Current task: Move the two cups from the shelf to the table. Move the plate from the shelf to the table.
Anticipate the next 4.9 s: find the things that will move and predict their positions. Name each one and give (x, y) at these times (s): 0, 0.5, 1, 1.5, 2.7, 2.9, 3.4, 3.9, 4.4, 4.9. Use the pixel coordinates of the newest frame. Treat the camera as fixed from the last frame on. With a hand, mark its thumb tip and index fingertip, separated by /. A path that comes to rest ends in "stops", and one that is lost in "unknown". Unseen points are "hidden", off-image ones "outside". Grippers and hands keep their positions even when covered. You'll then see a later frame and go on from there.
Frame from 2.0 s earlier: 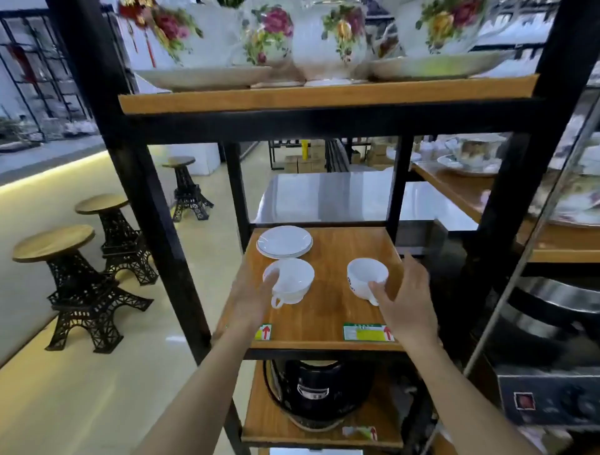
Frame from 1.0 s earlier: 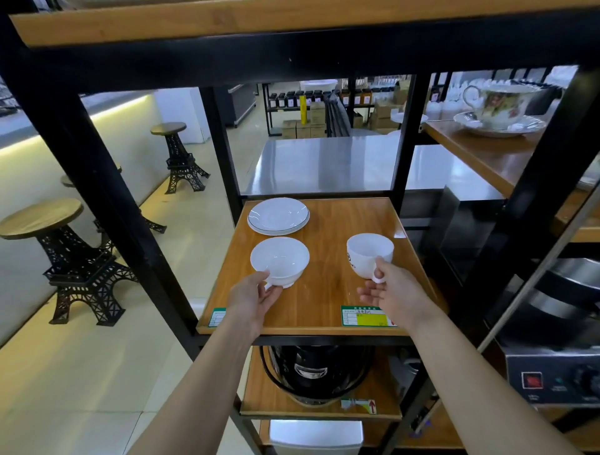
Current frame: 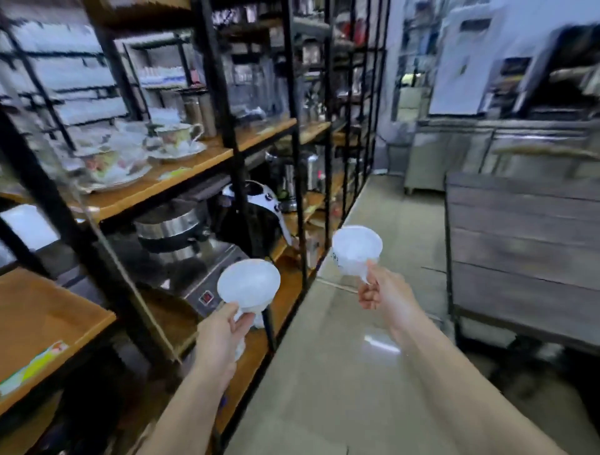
wide white teacup: (248, 285) (464, 245) (500, 234) (515, 235) (524, 246) stops
small white cup with dark print: (356, 250) (590, 256) (597, 256) (587, 259) (580, 262) stops
left hand: (238, 306)/(234, 302) (462, 254)/(460, 250) (495, 240)/(501, 246) (515, 244)/(525, 243) (520, 241)/(489, 232) (496, 245)/(467, 226) (303, 325)/(255, 307) (31, 442)/outside outside outside
right hand: (365, 260)/(362, 277) outside/(590, 274) outside (593, 263)/(589, 265) (586, 236)/(587, 230) (541, 234)/(546, 214) (344, 286)/(340, 244) (77, 384)/(72, 304) outside outside

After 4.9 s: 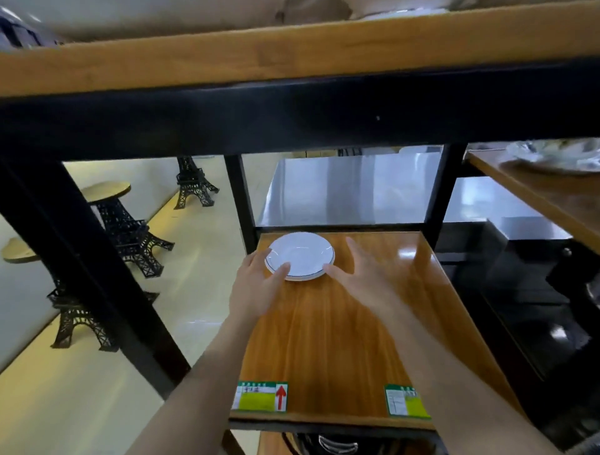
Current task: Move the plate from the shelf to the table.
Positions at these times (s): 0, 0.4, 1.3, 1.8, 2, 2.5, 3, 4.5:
white saucer with dark rim: (300, 254) (300, 255) (316, 265) (336, 326) (341, 364) outside hidden hidden
left hand: (288, 259)/(271, 246) (272, 253)/(268, 257) (299, 266)/(288, 268) (310, 318)/(298, 306) (310, 354)/(298, 340) outside unknown
right hand: (323, 261)/(348, 234) (322, 245)/(332, 250) (338, 265)/(349, 256) (363, 322)/(366, 297) (369, 363)/(377, 335) outside unknown

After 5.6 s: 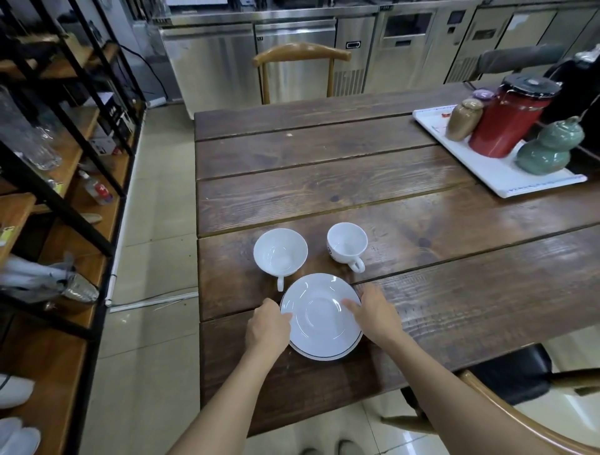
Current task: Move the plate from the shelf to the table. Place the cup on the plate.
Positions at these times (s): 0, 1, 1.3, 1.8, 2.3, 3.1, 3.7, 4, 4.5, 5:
wide white teacup: (280, 252) (280, 252) (280, 252) (280, 252) (280, 252) (280, 252) (280, 252) (280, 252) (281, 252) (296, 253)
small white cup with dark print: (347, 243) (347, 243) (347, 243) (347, 243) (345, 243) (428, 256) (426, 269) stops
white saucer with dark rim: (322, 314) (425, 276) (421, 278) stops
left hand: (288, 310)/(275, 314) (390, 279)/(387, 275) (384, 281)/(382, 277) (357, 232)/(340, 218) (335, 239)/(332, 237) (409, 245)/(410, 248) (402, 244)/(391, 243) (326, 217)/(312, 209) (263, 240)/(249, 242) (273, 234)/(278, 244)
right hand: (346, 296)/(361, 299) (444, 262)/(452, 266) (439, 264)/(447, 272) (384, 222)/(383, 220) (357, 227)/(346, 232) (447, 239)/(438, 255) (452, 241)/(453, 258) (388, 213)/(388, 223) (293, 227)/(285, 239) (304, 228)/(303, 237)

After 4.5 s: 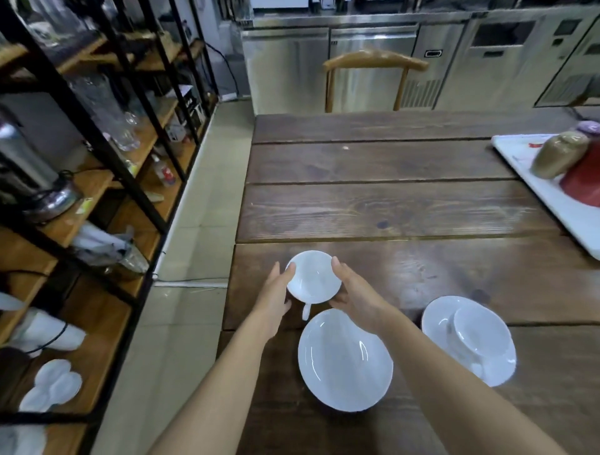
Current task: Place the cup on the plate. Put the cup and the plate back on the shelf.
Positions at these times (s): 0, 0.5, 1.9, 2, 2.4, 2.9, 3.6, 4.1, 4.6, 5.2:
wide white teacup: (312, 277) (329, 283) (343, 343) (344, 345) (334, 336) outside hidden hidden hidden hidden
plain white saucer: (345, 360) (345, 360) (344, 360) (344, 360) (337, 357) outside hidden hidden hidden hidden
left hand: (296, 263)/(282, 259) (306, 260)/(310, 270) (325, 339)/(314, 340) (324, 342)/(313, 342) (313, 341)/(293, 334) outside unknown
right hand: (329, 256)/(319, 263) (341, 259)/(338, 267) (358, 336)/(365, 342) (361, 341)/(364, 341) (357, 335)/(362, 322) outside/(195, 433) unknown

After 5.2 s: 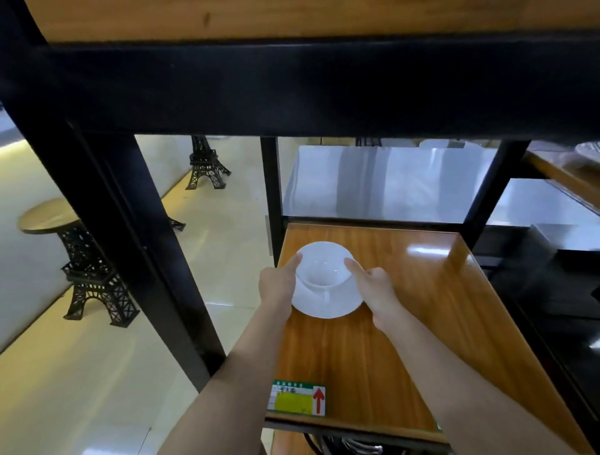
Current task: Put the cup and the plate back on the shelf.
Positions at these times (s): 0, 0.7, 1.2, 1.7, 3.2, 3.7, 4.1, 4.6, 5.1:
left hand: (300, 251)/(288, 270) (335, 271)/(305, 249) outside/(447, 422) unknown
right hand: (345, 259)/(350, 274) (377, 291)/(407, 253) outside/(573, 423) unknown

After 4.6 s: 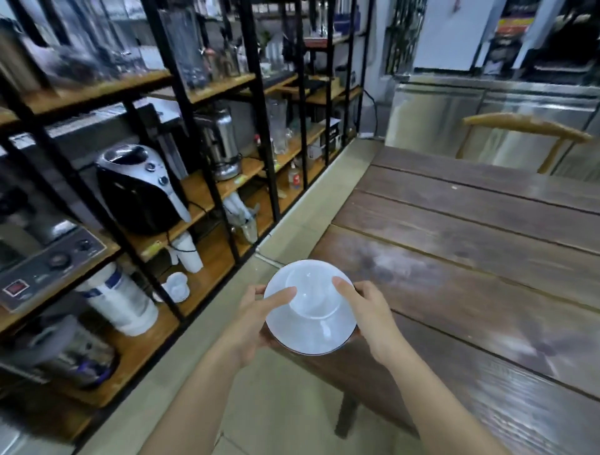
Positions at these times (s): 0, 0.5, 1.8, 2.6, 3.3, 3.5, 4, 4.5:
small white cup with dark print: (314, 292) outside outside outside outside stops
white saucer with dark rim: (311, 309) outside outside outside outside stops
left hand: (299, 288)/(284, 288) outside outside outside outside outside outside outside
right hand: (336, 275)/(341, 288) (5, 324)/(23, 337) outside outside outside outside outside outside

